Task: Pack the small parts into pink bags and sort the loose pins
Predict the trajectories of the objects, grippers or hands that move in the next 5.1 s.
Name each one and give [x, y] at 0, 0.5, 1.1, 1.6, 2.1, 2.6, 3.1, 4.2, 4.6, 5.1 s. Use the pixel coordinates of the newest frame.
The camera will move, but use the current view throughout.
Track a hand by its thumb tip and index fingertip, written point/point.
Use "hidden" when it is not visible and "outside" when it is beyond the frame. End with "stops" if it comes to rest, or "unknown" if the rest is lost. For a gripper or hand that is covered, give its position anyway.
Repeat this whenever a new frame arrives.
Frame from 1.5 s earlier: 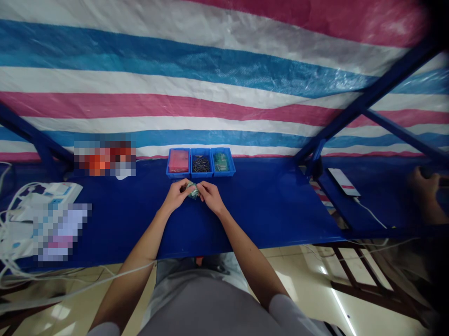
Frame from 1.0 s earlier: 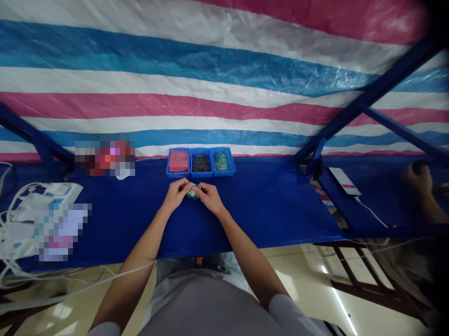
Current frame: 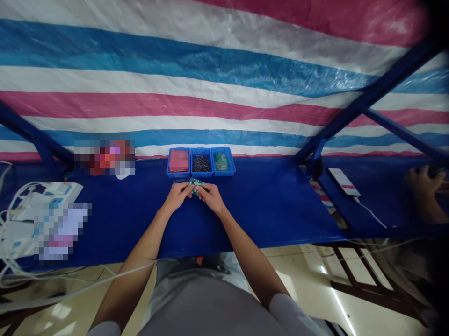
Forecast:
small green circuit board: [196, 186] [199, 186] [196, 191] [196, 190] [226, 161] [220, 163] hidden hidden hidden hidden
left hand: [194, 185]/[191, 196] [195, 186]/[194, 197] [194, 185]/[191, 192] [194, 185]/[193, 194] [196, 185]/[193, 196] [189, 180]/[188, 192] [170, 173]/[167, 185] [180, 175]/[168, 168] stops
right hand: [196, 186]/[196, 195] [194, 188]/[193, 196] [196, 186]/[201, 196] [197, 185]/[199, 193] [230, 158]/[229, 159] [221, 164]/[219, 165] [181, 153]/[178, 149] [175, 164]/[176, 157] [176, 167]/[178, 163] unknown

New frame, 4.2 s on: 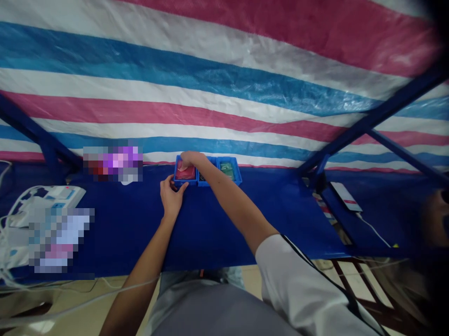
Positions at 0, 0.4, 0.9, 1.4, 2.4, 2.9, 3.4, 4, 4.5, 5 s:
stack of pink bags: [185, 171] [186, 173] [189, 165] [193, 155] [209, 213] [209, 212] [209, 214] [210, 219] stops
pink plastic bag: hidden hidden hidden hidden hidden hidden [209, 203] [204, 198] [206, 191] [203, 192]
left hand: [187, 183]/[175, 175] [187, 183]/[176, 175] [187, 183]/[175, 176] [187, 183]/[175, 176] [181, 185]/[183, 192] [204, 200]/[194, 208] [204, 200]/[194, 208] [199, 191]/[199, 192] [184, 183]/[189, 181] [200, 195]/[199, 192]

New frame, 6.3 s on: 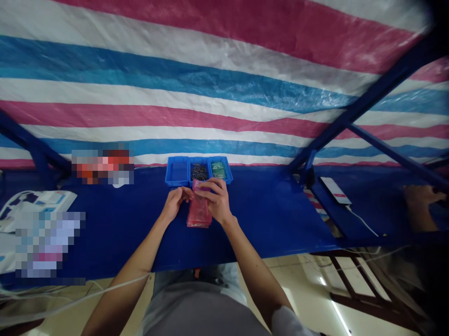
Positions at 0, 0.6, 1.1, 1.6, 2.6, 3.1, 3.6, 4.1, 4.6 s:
left hand: [183, 188]/[192, 194] [191, 195]/[190, 194] [190, 194]/[189, 194] [192, 195]/[190, 196] [194, 196]/[193, 199] [193, 195]/[196, 195] [190, 193]/[189, 204] [192, 194]/[193, 197] [192, 193]/[191, 195]
right hand: [201, 193]/[193, 194] [203, 187]/[195, 189] [200, 188]/[198, 189] [204, 187]/[201, 185] [199, 195]/[198, 198] [194, 199]/[195, 203] [196, 198]/[197, 203] [196, 197]/[196, 200] [204, 191]/[200, 194]

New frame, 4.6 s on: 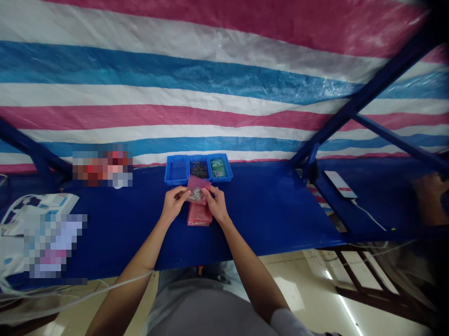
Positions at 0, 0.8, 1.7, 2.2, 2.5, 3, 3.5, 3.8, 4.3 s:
pink plastic bag: [198, 189] [177, 172] stops
pink plastic bag: hidden hidden [202, 200] [197, 190] stops
left hand: [191, 192]/[191, 194] [174, 172]/[170, 160] [189, 191]/[192, 185] [196, 196]/[193, 203] [195, 195]/[195, 197] stops
right hand: [203, 189]/[200, 192] [210, 185]/[208, 187] [212, 192]/[212, 186] [202, 183]/[203, 177] [200, 190]/[204, 199] [196, 195]/[197, 199] [195, 197]/[195, 193] stops

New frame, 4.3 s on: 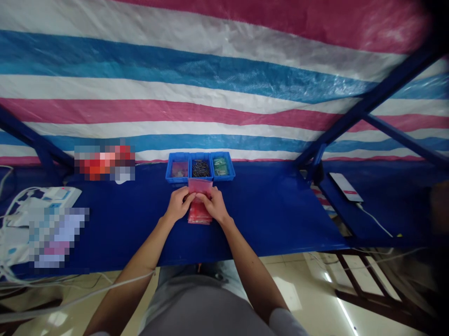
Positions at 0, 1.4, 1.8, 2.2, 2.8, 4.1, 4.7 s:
left hand: [195, 194]/[197, 194] [194, 194]/[195, 196] stops

